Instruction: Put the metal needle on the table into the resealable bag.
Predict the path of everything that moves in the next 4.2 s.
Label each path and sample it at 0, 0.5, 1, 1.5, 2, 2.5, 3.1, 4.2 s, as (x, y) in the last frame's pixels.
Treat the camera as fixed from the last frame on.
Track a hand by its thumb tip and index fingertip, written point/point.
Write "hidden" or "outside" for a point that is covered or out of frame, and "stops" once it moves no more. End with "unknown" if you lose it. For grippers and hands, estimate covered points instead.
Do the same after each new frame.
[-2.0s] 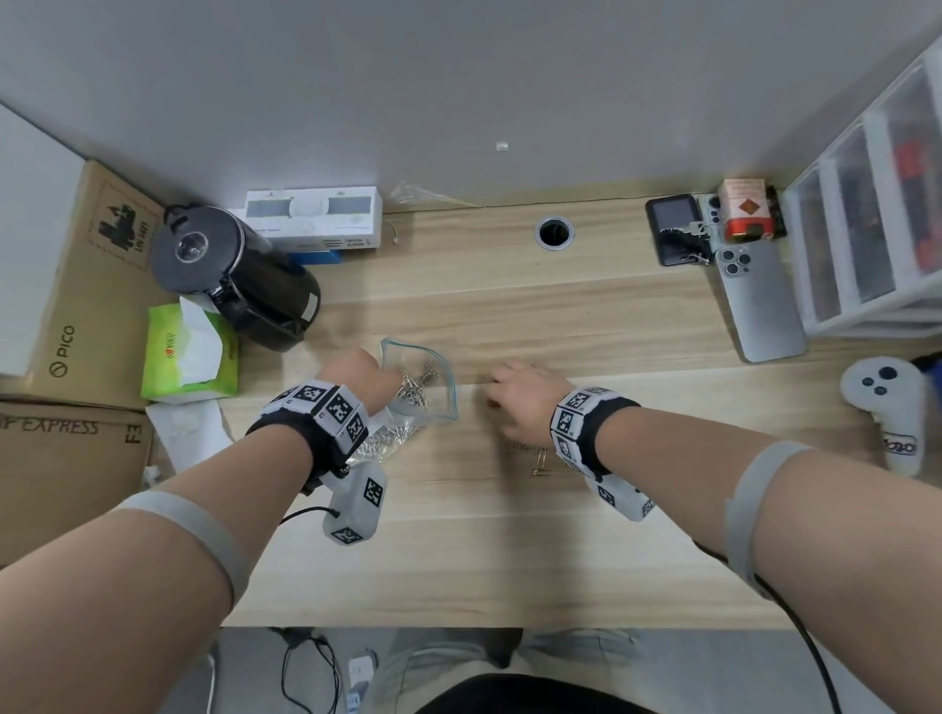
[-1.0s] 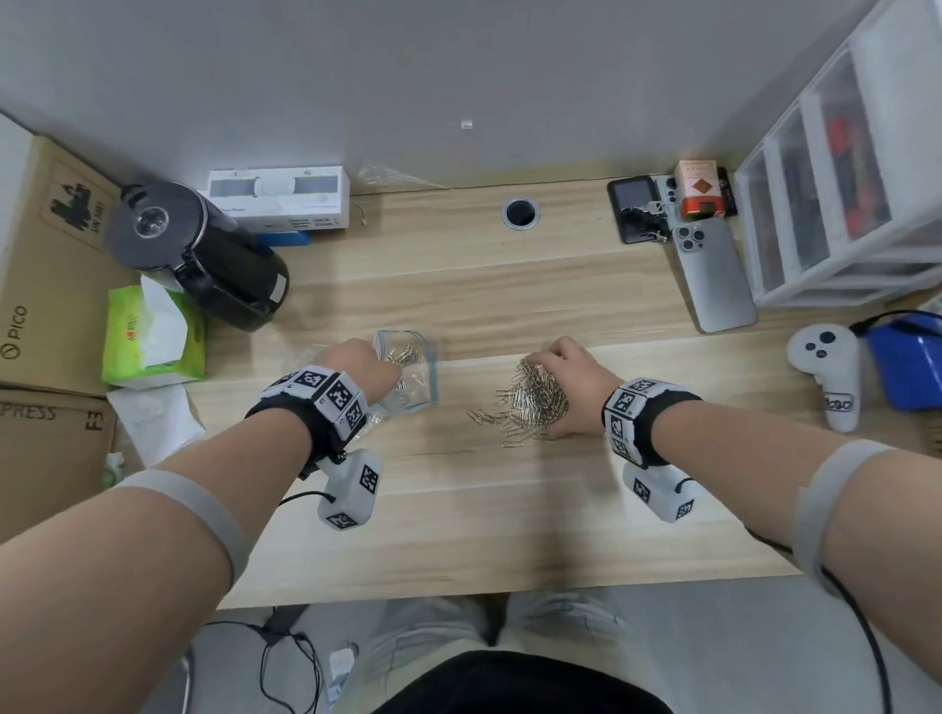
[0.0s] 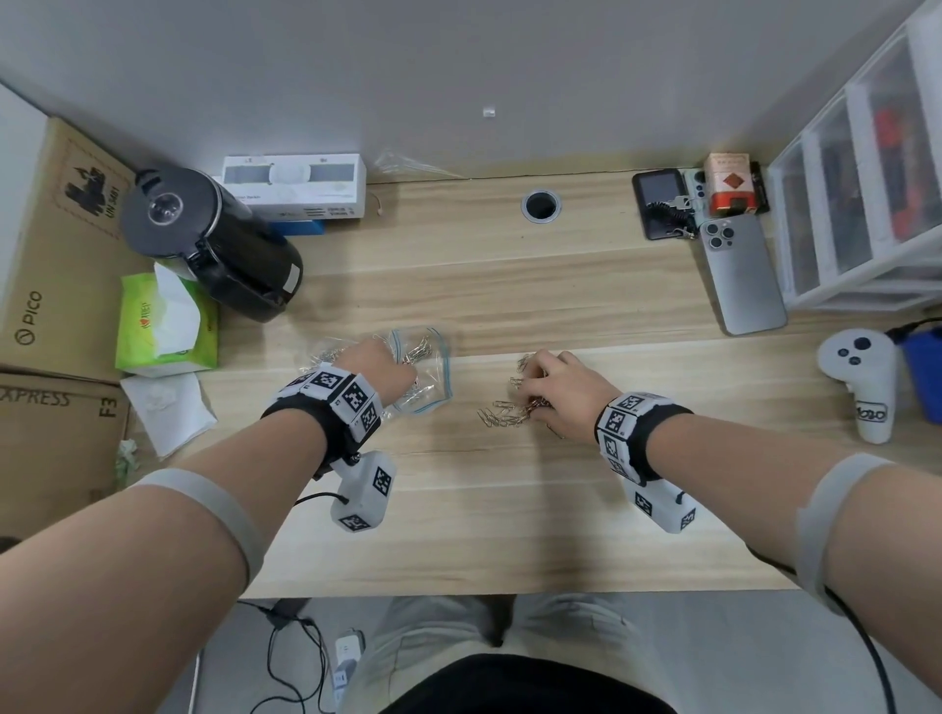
bunch of small metal needles: (514, 403) (519, 402) (437, 353) (528, 400) (528, 400) (528, 400) (528, 400) (516, 406)
left hand: (401, 372)/(383, 381) (405, 365)/(384, 374) (391, 371)/(367, 376) (395, 355)/(366, 362) (438, 342)/(404, 358) (415, 347)/(394, 356) (419, 352)/(395, 362) (408, 354)/(390, 363)
right hand: (532, 414)/(517, 405) (531, 400)/(524, 396) (421, 364)/(417, 358) (478, 329)/(468, 325) (612, 404)/(588, 364) (599, 369)/(582, 361) (566, 409)/(553, 361) (529, 421)/(511, 379)

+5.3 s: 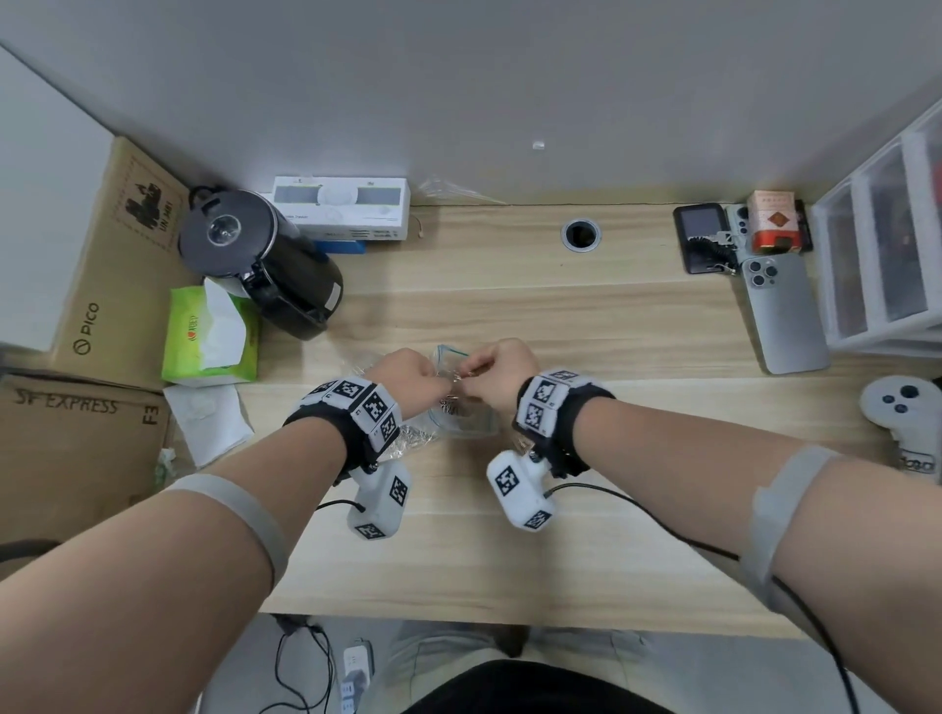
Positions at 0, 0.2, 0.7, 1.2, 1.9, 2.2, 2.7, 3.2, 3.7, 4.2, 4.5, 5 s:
clear resealable bag with blue zip: (449, 408) (438, 409) (443, 398) (447, 399) (449, 403) (449, 401) (449, 400) (447, 402) (448, 401) (447, 400) (448, 401) (427, 412)
bunch of small metal needles: hidden hidden (545, 436) (544, 438) (538, 440) (538, 440) (538, 440) (536, 440) (526, 445) stops
left hand: (443, 386)/(425, 393) (427, 384)/(408, 389) (422, 374)/(404, 387) (427, 378)/(408, 391) (429, 386)/(412, 393) (432, 384)/(410, 390) (431, 384)/(412, 390) (427, 386)/(407, 390) (427, 387)/(408, 391) (426, 386)/(407, 388) (428, 386)/(409, 388) (422, 386)/(399, 394)
right hand: (459, 394)/(456, 382) (451, 394)/(438, 382) (567, 479)/(545, 393) (585, 443)/(556, 402) (613, 428)/(593, 416) (593, 418)/(573, 410) (581, 439)/(565, 441) (550, 486)/(517, 416) (527, 461)/(511, 439) (544, 446)/(530, 447) (547, 440)/(534, 441) (431, 399)/(421, 391)

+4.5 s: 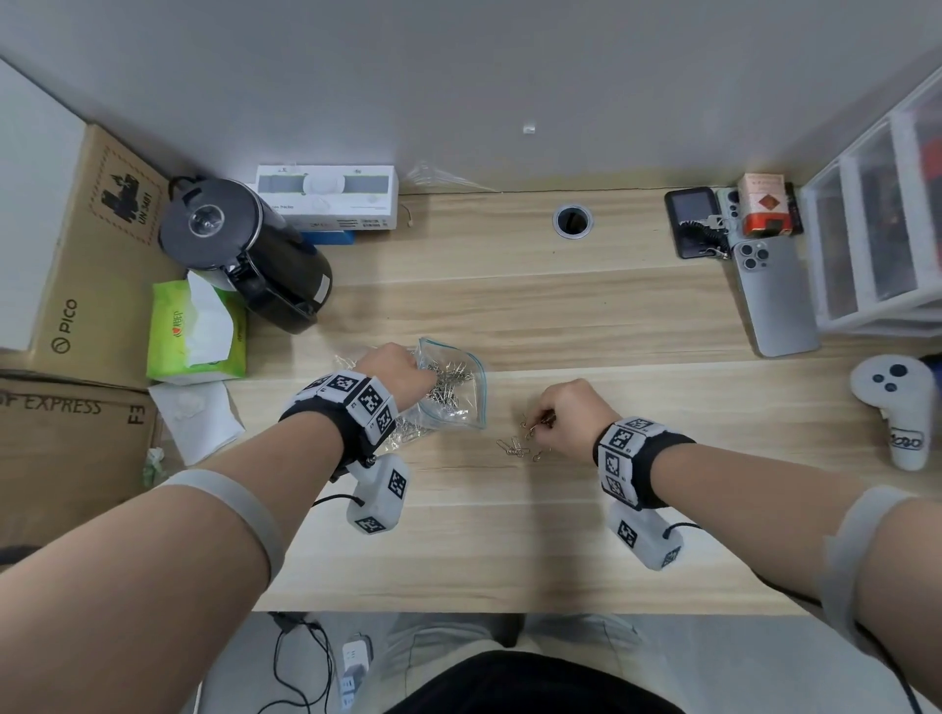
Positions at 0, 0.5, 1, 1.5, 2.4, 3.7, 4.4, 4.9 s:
clear resealable bag with blue zip: (443, 392) (422, 403) (431, 391) (418, 384) (396, 378) (433, 385) (442, 396) (437, 403)
left hand: (422, 377)/(403, 379) (417, 377)/(394, 385) (406, 371)/(383, 381) (379, 361)/(362, 379) (375, 374)/(353, 390) (421, 383)/(398, 393) (435, 386)/(412, 397) (414, 383)/(391, 394)
right hand: (544, 428)/(530, 429) (425, 390)/(416, 382) (582, 381)/(562, 371) (558, 415)/(538, 413) (524, 464)/(500, 428) (545, 446)/(529, 452) (507, 398)/(499, 396) (537, 417)/(524, 387)

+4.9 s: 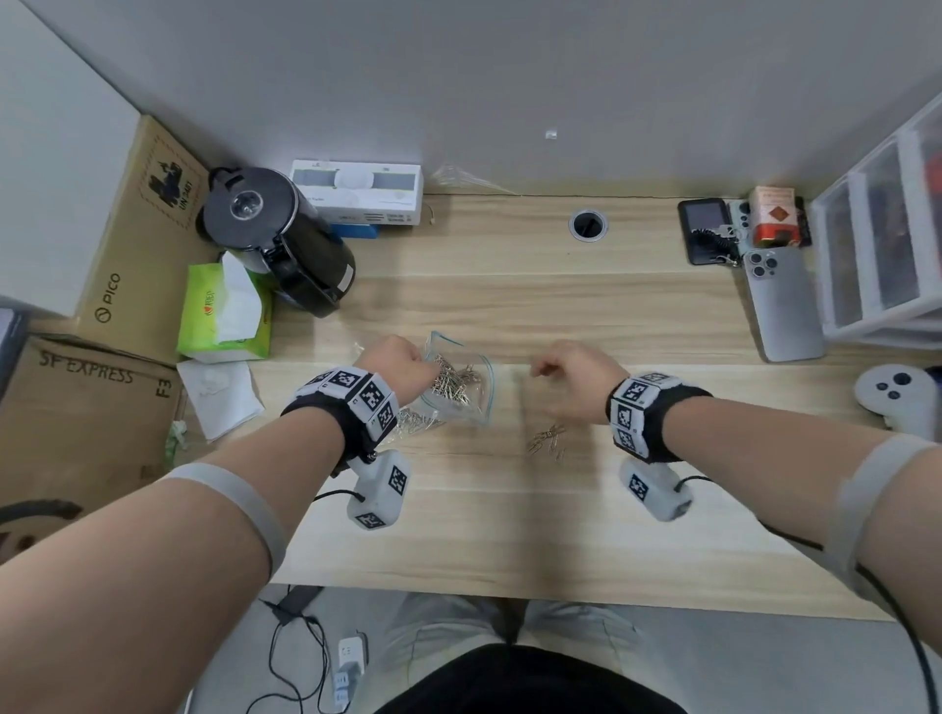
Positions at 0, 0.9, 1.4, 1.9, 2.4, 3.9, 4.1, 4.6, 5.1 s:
bunch of small metal needles: (548, 439) (538, 438) (537, 440) (535, 438) (532, 439) (533, 440) stops
right hand: (546, 407)/(535, 378) (562, 441)/(560, 447) (563, 441)/(559, 448) (567, 438)/(553, 448) (546, 415)/(539, 417) (540, 430)/(546, 431) (541, 432)/(536, 435) (532, 433)/(510, 435) (544, 449)/(535, 440)

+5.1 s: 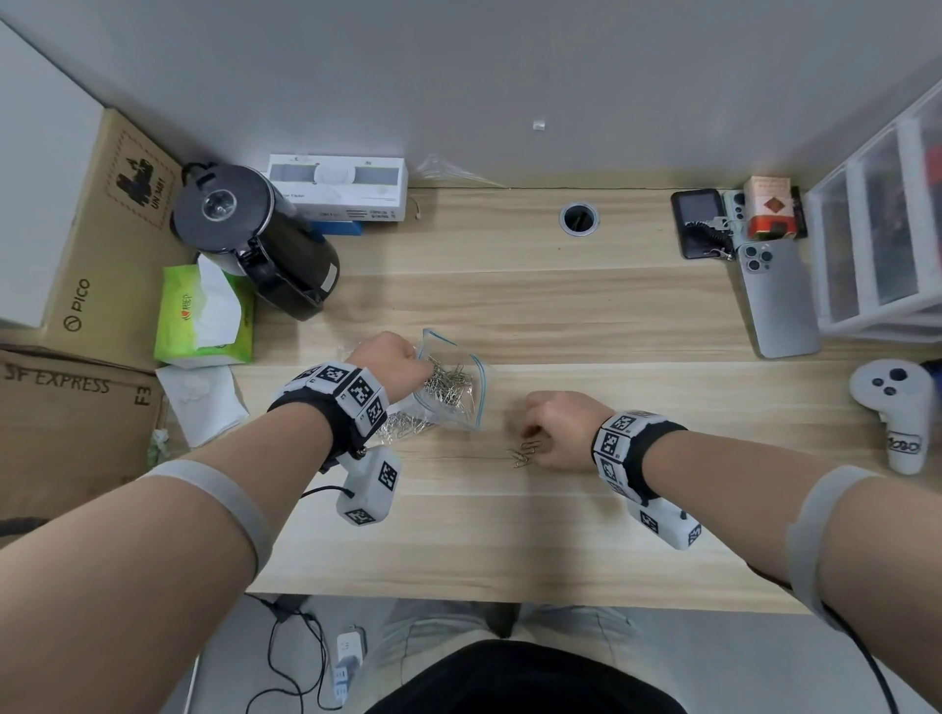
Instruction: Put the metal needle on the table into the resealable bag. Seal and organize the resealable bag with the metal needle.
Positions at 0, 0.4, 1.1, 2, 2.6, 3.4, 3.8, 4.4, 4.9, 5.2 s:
clear resealable bag with blue zip: (442, 387) (441, 388) (442, 388) (443, 387) (444, 386) (458, 380) (484, 341) (551, 325) (570, 331) (551, 331)
left hand: (422, 368)/(403, 375) (423, 369)/(402, 376) (422, 369)/(402, 375) (426, 365)/(409, 374) (426, 365)/(410, 375) (453, 350)/(432, 353) (480, 315)/(471, 314) (512, 254)/(519, 265) (526, 294)/(528, 299) (517, 278)/(517, 286)
right hand: (536, 453)/(527, 443) (539, 432)/(533, 444) (518, 448)/(510, 451) (537, 453)/(531, 461) (536, 457)/(529, 466) (496, 371)/(496, 376) (500, 352)/(521, 335) (620, 289)/(592, 295) (578, 300)/(575, 277) (557, 282)/(560, 283)

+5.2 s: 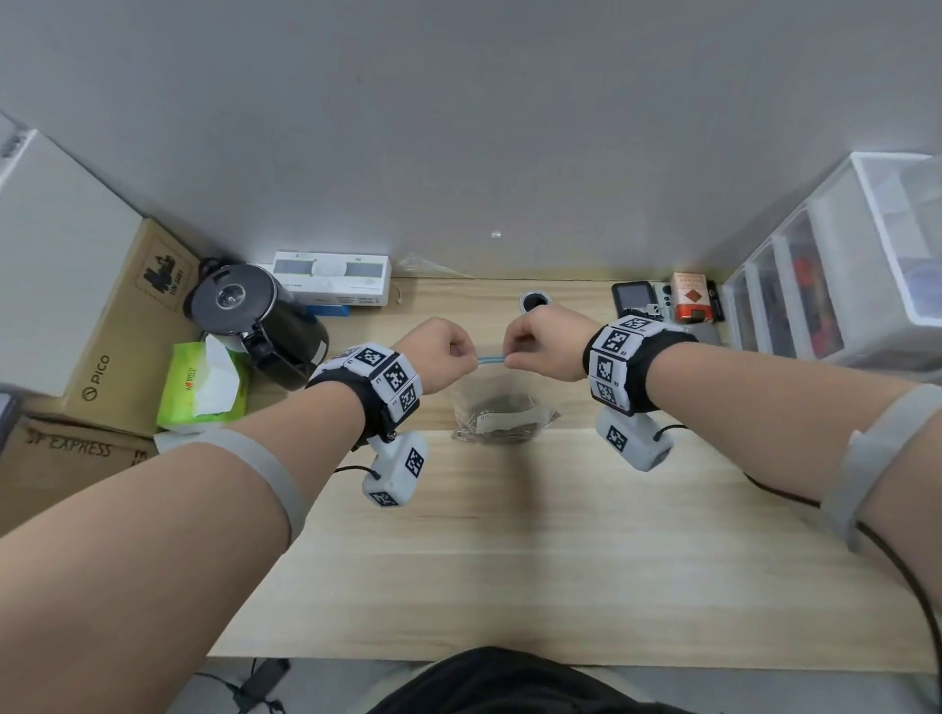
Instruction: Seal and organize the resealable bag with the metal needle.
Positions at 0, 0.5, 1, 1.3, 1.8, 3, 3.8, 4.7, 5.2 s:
clear resealable bag with blue zip: (502, 402) (501, 402) (501, 400) (499, 398) (495, 400) (500, 402) (500, 397) (504, 386) (499, 369)
left hand: (474, 358)/(474, 364) (463, 365)/(462, 367) (462, 367)/(459, 364) (455, 362)/(456, 364) (454, 361)/(454, 363) (466, 363)/(461, 364) (452, 361)/(449, 373) (484, 407)/(472, 376) (487, 381)/(473, 401)
right hand: (505, 361)/(508, 362) (499, 358)/(502, 362) (489, 363)/(489, 361) (481, 358)/(483, 360) (464, 357)/(467, 360) (487, 360)/(491, 364) (547, 355)/(550, 358) (536, 420)/(534, 382) (524, 385)/(527, 389)

